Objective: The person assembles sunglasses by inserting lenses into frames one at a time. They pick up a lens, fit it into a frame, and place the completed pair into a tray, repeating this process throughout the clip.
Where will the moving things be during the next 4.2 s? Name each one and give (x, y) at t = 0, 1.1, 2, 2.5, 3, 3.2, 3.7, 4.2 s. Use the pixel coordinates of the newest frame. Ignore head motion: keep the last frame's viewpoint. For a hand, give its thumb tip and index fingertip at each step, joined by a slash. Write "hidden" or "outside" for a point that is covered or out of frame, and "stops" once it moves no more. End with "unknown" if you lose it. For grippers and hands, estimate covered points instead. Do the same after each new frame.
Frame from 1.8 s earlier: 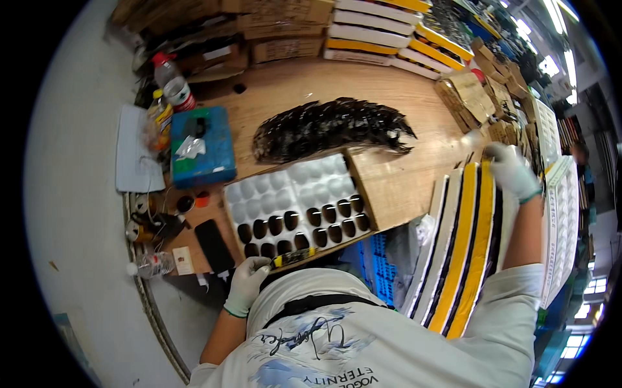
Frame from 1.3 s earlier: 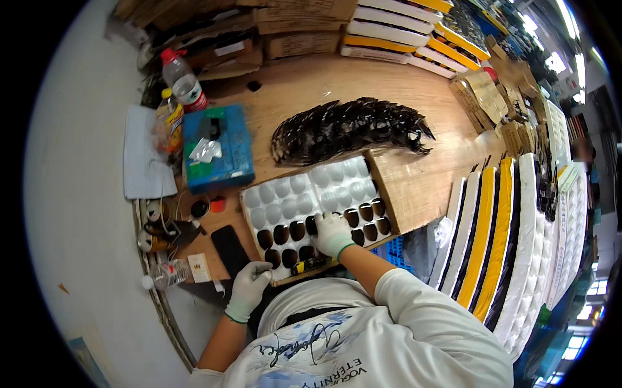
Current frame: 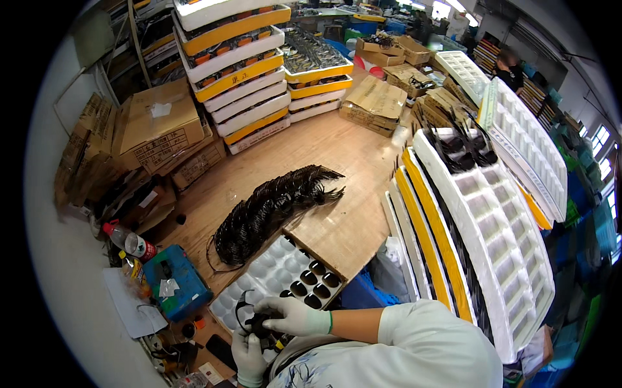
dark sunglasses frame: (253, 321) (257, 365) (296, 326) (300, 289) (301, 325) (282, 342) (252, 364) (253, 366)
dark tinted lens: (259, 320) (248, 339) (299, 329) hidden hidden hidden hidden hidden
dark tinted lens: (298, 288) (298, 288) (298, 288) (288, 306) (276, 327) (270, 337) (246, 355) (247, 356)
left hand: (251, 332)/(252, 327) (256, 375)/(261, 373) (295, 328)/(292, 321) (298, 305)/(286, 300) (285, 307)/(281, 301) (269, 338)/(268, 333) (241, 365)/(245, 357) (240, 364)/(246, 359)
right hand: (265, 325)/(253, 308) (262, 356)/(272, 363) (302, 328)/(299, 314) (311, 305)/(293, 283) (305, 333)/(297, 316) (293, 350)/(290, 334) (268, 368)/(264, 364) (268, 373)/(264, 368)

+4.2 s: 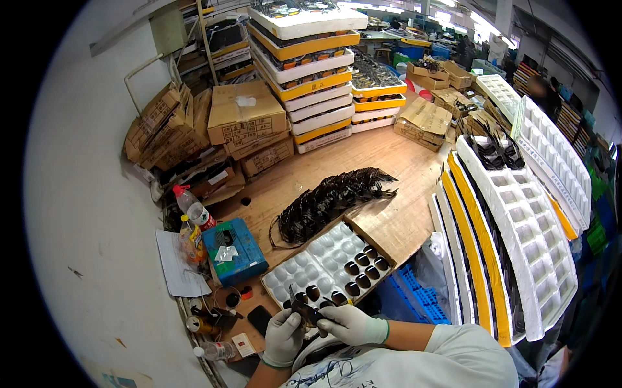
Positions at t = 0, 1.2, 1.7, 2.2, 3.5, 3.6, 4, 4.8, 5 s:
dark sunglasses frame: (310, 314) (369, 245) (396, 235) stops
dark sunglasses frame: hidden (280, 229) (269, 238) (295, 314) (326, 314) (323, 315) (318, 316) (319, 315) (325, 310)
dark tinted lens: hidden (337, 294) (337, 294) (335, 296) (328, 308) (324, 309) (316, 311) (320, 311) (323, 306)
left hand: (295, 315)/(302, 311) (295, 249)/(289, 250) (267, 235)/(267, 238) (298, 330)/(300, 327) (322, 329)/(326, 328) (321, 328)/(325, 327) (311, 331)/(315, 329) (318, 327)/(320, 324) (327, 320)/(322, 309)
right hand: (321, 325)/(317, 322) (380, 261)/(369, 252) (372, 263)/(369, 258) (339, 303)/(342, 294) (330, 308)/(331, 319) (328, 306)/(328, 317) (325, 307)/(326, 318) (331, 321)/(335, 322) (331, 316)/(332, 318)

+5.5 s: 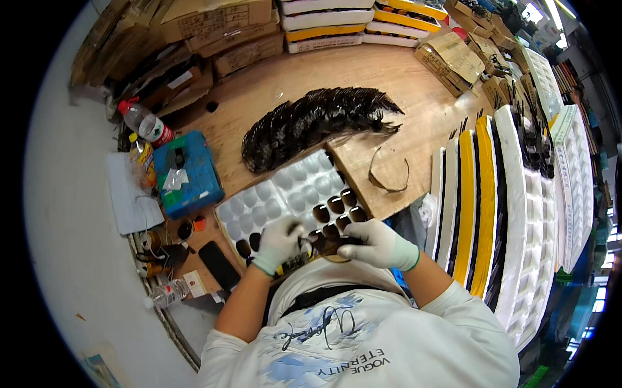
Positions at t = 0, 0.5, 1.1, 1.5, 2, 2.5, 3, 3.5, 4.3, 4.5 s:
dark sunglasses frame: (328, 246) (342, 205) (280, 273) (265, 291) (258, 293) (262, 296) (298, 259) (377, 190) (386, 182) (386, 182)
dark sunglasses frame: hidden hidden hidden hidden hidden hidden hidden (238, 175) (215, 246) (235, 275)
dark tinted lens: hidden hidden (272, 259) (256, 277) (252, 280) (253, 283) hidden hidden hidden hidden
left hand: (306, 234)/(303, 228) (322, 248)/(311, 234) (259, 269)/(267, 258) (251, 293)/(257, 281) (247, 296)/(256, 288) (257, 306)/(254, 294) (287, 269)/(286, 256) (234, 166)/(237, 170) (219, 244)/(222, 238) (232, 289)/(237, 280)
right hand: (342, 252)/(344, 244) (344, 223)/(335, 199) (286, 288)/(285, 283) (283, 300)/(282, 295) (274, 301)/(271, 294) (269, 315)/(276, 304) (319, 264)/(313, 252) (381, 193)/(380, 191) (278, 241)/(275, 227) (278, 238)/(276, 226)

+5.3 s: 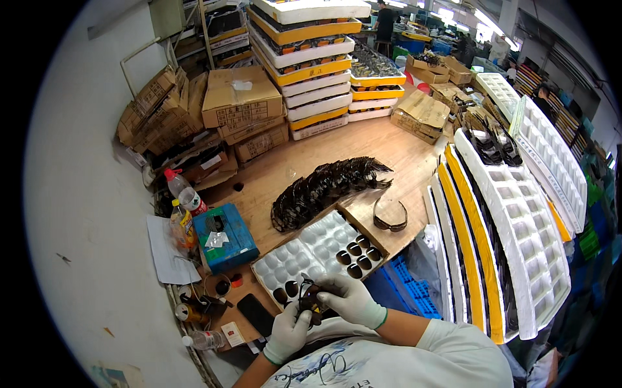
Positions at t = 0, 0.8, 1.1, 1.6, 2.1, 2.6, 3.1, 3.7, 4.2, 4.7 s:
dark sunglasses frame: (310, 300) (304, 315) (306, 312) (321, 298) (347, 256) (357, 244) (304, 290) (305, 297) (328, 294) (381, 229)
dark tinted lens: (313, 295) (303, 309) (306, 307) (322, 291) hidden hidden hidden hidden hidden hidden
dark tinted lens: (343, 257) (343, 257) (343, 257) (343, 257) (343, 257) (329, 263) (302, 281) (300, 292) (321, 287) hidden
left hand: (308, 311)/(312, 308) (298, 328)/(301, 327) (300, 325)/(304, 326) (325, 310)/(316, 298) (340, 268)/(332, 261) (332, 268)/(327, 262) (296, 289)/(302, 284) (298, 300)/(298, 301) (324, 299)/(322, 293) (263, 221)/(261, 223)
right hand: (319, 296)/(314, 283) (309, 307)/(309, 318) (312, 312)/(321, 321) (329, 304)/(329, 299) (355, 262)/(354, 257) (363, 257)/(350, 236) (319, 300)/(316, 303) (320, 307)/(316, 304) (333, 306)/(331, 297) (386, 237)/(385, 230)

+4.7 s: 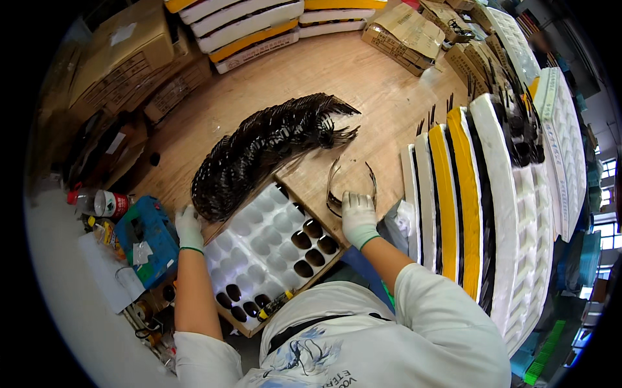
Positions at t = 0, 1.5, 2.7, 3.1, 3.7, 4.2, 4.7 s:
dark sunglasses frame: (338, 208) (531, 183) hidden hidden hidden hidden hidden
dark sunglasses frame: (338, 204) (530, 179) hidden hidden hidden hidden hidden
dark sunglasses frame: (340, 200) (532, 177) hidden hidden hidden hidden hidden
dark sunglasses frame: hidden hidden (172, 213) (224, 338) (224, 355) (221, 349) (219, 342)
dark tinted lens: (262, 302) (262, 302) (262, 302) (262, 299) hidden hidden (256, 320)
left hand: (188, 206)/(188, 204) (254, 292)/(254, 284) (176, 208)/(174, 215) (234, 352)/(231, 347) (230, 369)/(229, 358) (232, 364)/(231, 355) (227, 354)/(228, 346)
right hand: (346, 212)/(346, 201) (525, 196)/(527, 172) (389, 235)/(371, 215) (265, 302)/(272, 288) (266, 294)/(267, 281) (263, 295)/(266, 285) (266, 321)/(253, 308)

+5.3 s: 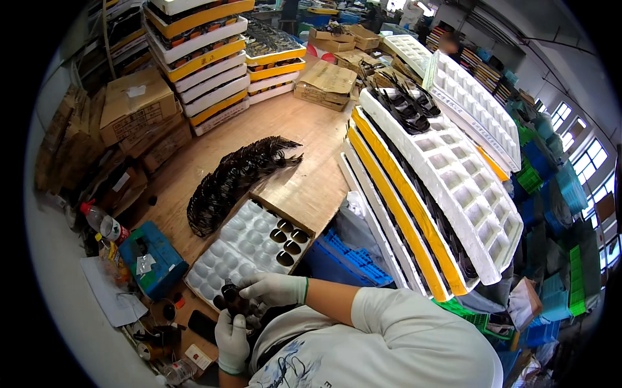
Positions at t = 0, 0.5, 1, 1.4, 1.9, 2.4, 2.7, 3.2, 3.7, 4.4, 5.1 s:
dark sunglasses frame: (234, 302) (232, 302) (255, 290) (284, 266) (273, 247) (276, 268) (280, 274) (239, 307) (239, 308) (269, 281) (315, 195)
dark sunglasses frame: hidden hidden hidden hidden hidden hidden hidden hidden hidden (191, 204) (176, 231)
dark tinted lens: (236, 296) (234, 298) (252, 275) hidden hidden hidden hidden hidden hidden hidden hidden
dark tinted lens: (285, 259) (285, 259) (285, 259) (285, 259) (278, 268) (270, 279) (263, 288) (234, 300) (233, 304) (250, 262) hidden
left hand: (238, 314)/(245, 312) (229, 315)/(236, 314) (257, 290)/(253, 287) (261, 250)/(264, 253) (291, 266)/(284, 257) (288, 265)/(284, 256) (261, 287)/(260, 283) (224, 308)/(231, 300) (225, 312)/(228, 310) (260, 278)/(258, 269) (177, 230)/(175, 239)
right hand: (242, 294)/(237, 295) (241, 298)/(245, 307) (261, 290)/(265, 298) (293, 258)/(294, 254) (289, 252)/(266, 236) (283, 275)/(273, 263) (295, 275)/(287, 261) (254, 312)/(254, 316) (257, 318)/(252, 313) (280, 281)/(273, 278) (297, 217)/(291, 207)

